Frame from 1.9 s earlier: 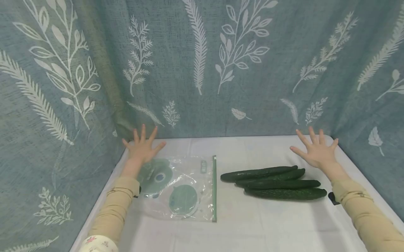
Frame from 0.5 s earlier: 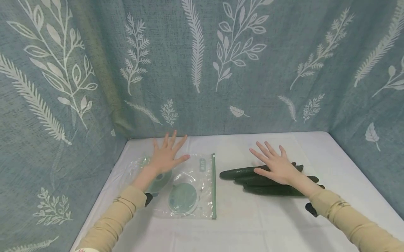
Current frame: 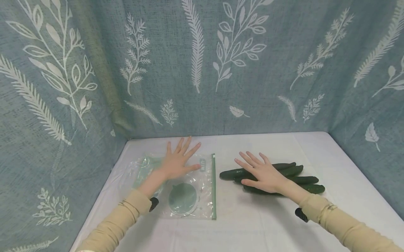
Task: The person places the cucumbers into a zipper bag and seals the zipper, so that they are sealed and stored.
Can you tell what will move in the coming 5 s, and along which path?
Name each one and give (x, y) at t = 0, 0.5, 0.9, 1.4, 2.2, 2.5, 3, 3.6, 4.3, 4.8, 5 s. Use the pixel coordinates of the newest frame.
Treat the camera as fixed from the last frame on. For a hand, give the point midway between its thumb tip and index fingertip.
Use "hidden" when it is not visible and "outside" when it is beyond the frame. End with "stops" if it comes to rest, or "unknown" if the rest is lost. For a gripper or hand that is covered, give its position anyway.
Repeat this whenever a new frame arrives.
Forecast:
left hand: (192, 154) (202, 163) (206, 174) (206, 187) (206, 192) (207, 193) (206, 195) (203, 191) (199, 184) stops

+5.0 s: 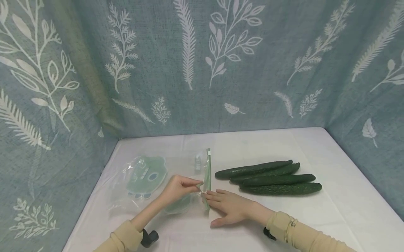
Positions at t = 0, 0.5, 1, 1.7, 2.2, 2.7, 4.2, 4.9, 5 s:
right hand: (199, 207) (199, 206) (208, 196) (242, 180) (278, 170) (284, 176) stops

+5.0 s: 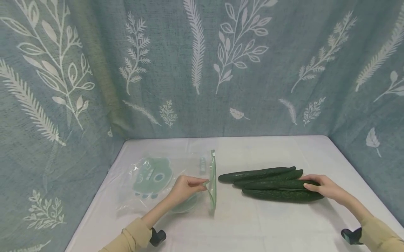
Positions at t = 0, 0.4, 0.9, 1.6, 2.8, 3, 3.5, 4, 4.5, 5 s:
dark green cucumber: (280, 184) (280, 183) (275, 179) (258, 181) (236, 185) (231, 185) (218, 184) (210, 185) (203, 185) (194, 187)
right hand: (289, 180) (290, 178) (287, 175) (269, 178) (245, 180) (242, 180) (229, 180) (218, 180) (211, 180) (202, 183)

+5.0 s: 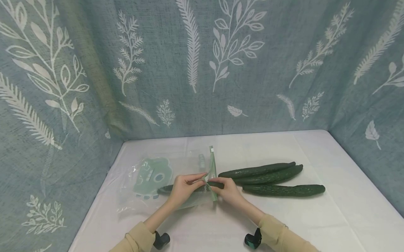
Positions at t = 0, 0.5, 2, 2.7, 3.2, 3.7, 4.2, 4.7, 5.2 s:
dark green cucumber: (193, 187) (185, 189) (174, 199) stops
right hand: (201, 182) (195, 182) (191, 192) (198, 189) (216, 182) (234, 180) (252, 179) (269, 178) (281, 178)

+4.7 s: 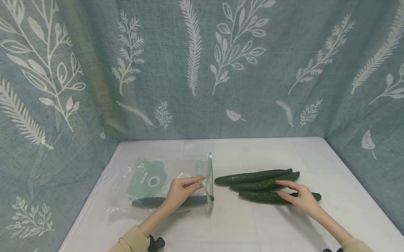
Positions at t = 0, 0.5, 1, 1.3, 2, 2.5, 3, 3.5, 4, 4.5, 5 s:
bumpy dark green cucumber: (279, 198) (279, 198) (279, 198) (279, 198) (278, 197) (278, 198) (277, 197) (277, 198) (278, 198) (276, 190) (271, 190)
right hand: (267, 185) (278, 185) (284, 185) (285, 190) (283, 194) (283, 194) (283, 194) (283, 194) (285, 194) (286, 189) (280, 189)

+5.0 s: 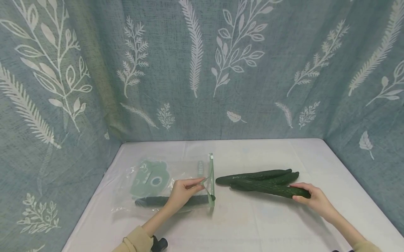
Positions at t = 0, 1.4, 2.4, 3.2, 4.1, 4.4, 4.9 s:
bumpy dark green cucumber: (271, 188) (250, 189) (233, 189) (217, 190) (199, 189) (192, 189) (182, 189)
right hand: (280, 188) (258, 188) (241, 188) (227, 187) (209, 186) (203, 185) (194, 186)

